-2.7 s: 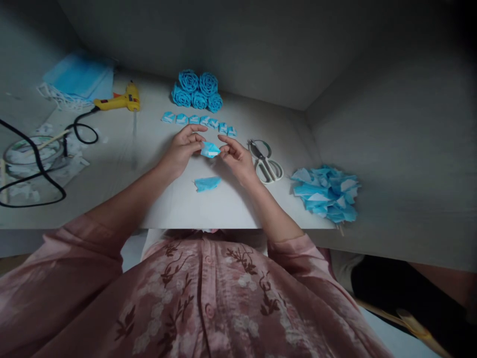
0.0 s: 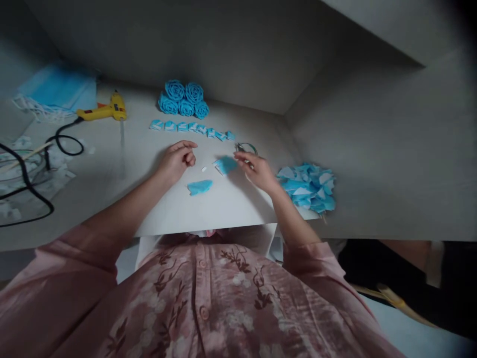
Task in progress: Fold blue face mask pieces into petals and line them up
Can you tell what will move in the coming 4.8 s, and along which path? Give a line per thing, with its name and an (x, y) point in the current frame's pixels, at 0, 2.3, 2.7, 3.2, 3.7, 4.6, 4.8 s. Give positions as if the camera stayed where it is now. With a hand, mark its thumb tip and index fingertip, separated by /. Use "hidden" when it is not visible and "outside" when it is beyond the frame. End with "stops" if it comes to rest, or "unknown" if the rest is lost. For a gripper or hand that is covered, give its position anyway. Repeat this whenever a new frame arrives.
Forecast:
white-handled scissors: (247, 155) (247, 155) (247, 155) (262, 164) (264, 165) (326, 185) (312, 176)
thin roll of white tape: (246, 151) (246, 151) (246, 151) (246, 151) (246, 151) (251, 152) (254, 161)
left hand: (193, 151)/(195, 147) (129, 145)/(137, 134) (194, 161)/(205, 155) (196, 162)/(204, 158) (222, 159)/(227, 161) (251, 162)/(242, 157) (247, 170)/(238, 168)
right hand: (239, 163)/(231, 156) (227, 172)/(225, 164) (220, 174)/(219, 170) (256, 152)/(259, 147) (260, 170)/(262, 165) (305, 168)/(284, 152) (284, 154)/(272, 139)

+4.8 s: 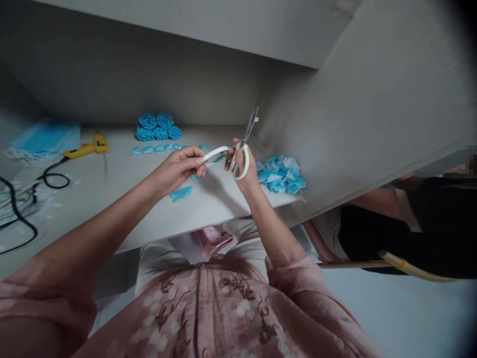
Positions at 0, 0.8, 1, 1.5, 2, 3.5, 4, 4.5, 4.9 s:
white-handled scissors: (244, 146) (218, 136) (223, 137) (211, 139) (213, 134) (216, 137) (211, 141) (204, 147) (206, 149)
thin roll of white tape: (215, 155) (199, 154) (203, 148) (203, 155) (199, 154) (201, 150) (172, 127) (179, 133) (189, 143)
left hand: (207, 161)/(202, 162) (198, 158)/(200, 162) (194, 156)/(197, 158) (200, 155)/(202, 159) (198, 157)/(199, 161) (194, 152)/(192, 157) (171, 134)/(173, 138) (179, 136)/(180, 141) (188, 146)/(189, 149)
right hand: (236, 144)/(231, 139) (206, 143)/(209, 128) (216, 136)/(209, 133) (203, 147)/(207, 141) (204, 139)/(203, 137) (207, 137)/(207, 135) (202, 147)/(206, 135) (195, 155)/(202, 136) (195, 152)/(203, 140)

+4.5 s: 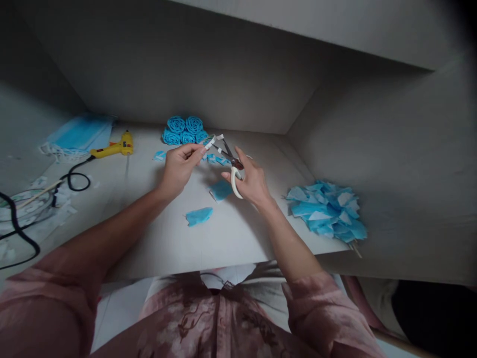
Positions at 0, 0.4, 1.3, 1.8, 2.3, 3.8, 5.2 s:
white-handled scissors: (233, 164) (235, 167) (237, 165) (244, 159) (232, 165) (228, 166) (225, 167)
thin roll of white tape: (206, 146) (216, 158) (206, 155) (212, 147) (202, 153) (201, 159) (211, 171)
left hand: (205, 149)/(206, 155) (214, 161)/(215, 165) (203, 157)/(206, 162) (212, 152)/(210, 161) (201, 146)/(200, 157) (202, 146)/(208, 154) (216, 162)/(219, 169)
right hand: (221, 172)/(232, 148) (221, 169)/(232, 152) (220, 175)/(225, 157) (228, 164)/(237, 147) (225, 172)/(230, 150) (225, 173)/(228, 151) (225, 175)/(224, 153)

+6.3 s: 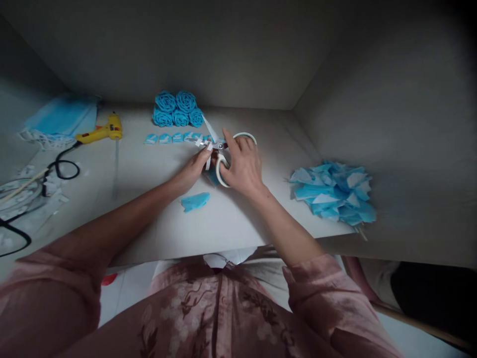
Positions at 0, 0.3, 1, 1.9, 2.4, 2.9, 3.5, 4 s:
white-handled scissors: (222, 148) (220, 150) (231, 146) (222, 151) (216, 159) (232, 145) (222, 152) (220, 153)
thin roll of white tape: (209, 156) (209, 151) (207, 138) (203, 156) (203, 141) (188, 140) (198, 149) (198, 150)
right hand: (221, 157)/(223, 131) (217, 159)/(218, 133) (218, 150)/(214, 137) (209, 163)/(213, 136) (205, 174)/(206, 145) (220, 159)/(223, 130) (215, 163)/(214, 138) (210, 166)/(211, 139)

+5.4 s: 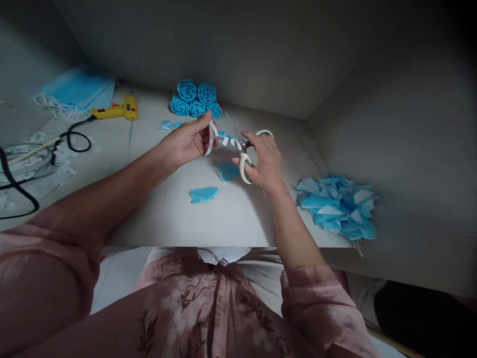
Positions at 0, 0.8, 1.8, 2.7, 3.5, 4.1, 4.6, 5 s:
white-handled scissors: (244, 149) (237, 152) (221, 158) (259, 194) (274, 184) stops
thin roll of white tape: (209, 138) (216, 151) (212, 136) (269, 152) (267, 156) stops
blue and white mask piece: (203, 194) (203, 194) (203, 194) (203, 194) (203, 194) (205, 184) (218, 172) (217, 171)
left hand: (210, 108)/(212, 119) (222, 128)/(224, 130) (219, 117)/(216, 128) (264, 162)/(268, 162) (207, 165)/(211, 164) (206, 188)/(204, 185) (224, 171)/(214, 170) (221, 169)/(210, 173)
right hand: (234, 159)/(239, 133) (228, 158)/(231, 136) (215, 169)/(214, 151) (266, 200)/(265, 195) (224, 295)/(216, 275) (267, 199)/(270, 182) (229, 161)/(219, 160) (211, 153)/(224, 164)

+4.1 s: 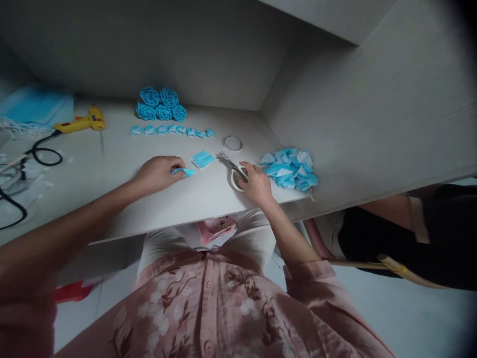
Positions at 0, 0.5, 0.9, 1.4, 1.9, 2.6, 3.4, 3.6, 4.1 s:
blue and white mask piece: (183, 172) (191, 156) (190, 156) (190, 149) (194, 161) (195, 154) (180, 137) (183, 138) (184, 135)
left hand: (185, 174)/(183, 174) (195, 153)/(188, 156) (193, 153)/(185, 161) (191, 146)/(183, 156) (195, 162)/(186, 166) (194, 164)/(188, 164) (181, 138)/(173, 147) (187, 140)/(176, 150) (188, 145)/(181, 152)
right hand: (240, 176)/(239, 163) (196, 143)/(191, 148) (181, 140)/(195, 151) (197, 133)/(191, 127) (192, 140)/(191, 132) (190, 137)/(191, 126) (184, 156)/(177, 141) (183, 152)/(183, 153) (188, 140)/(191, 146)

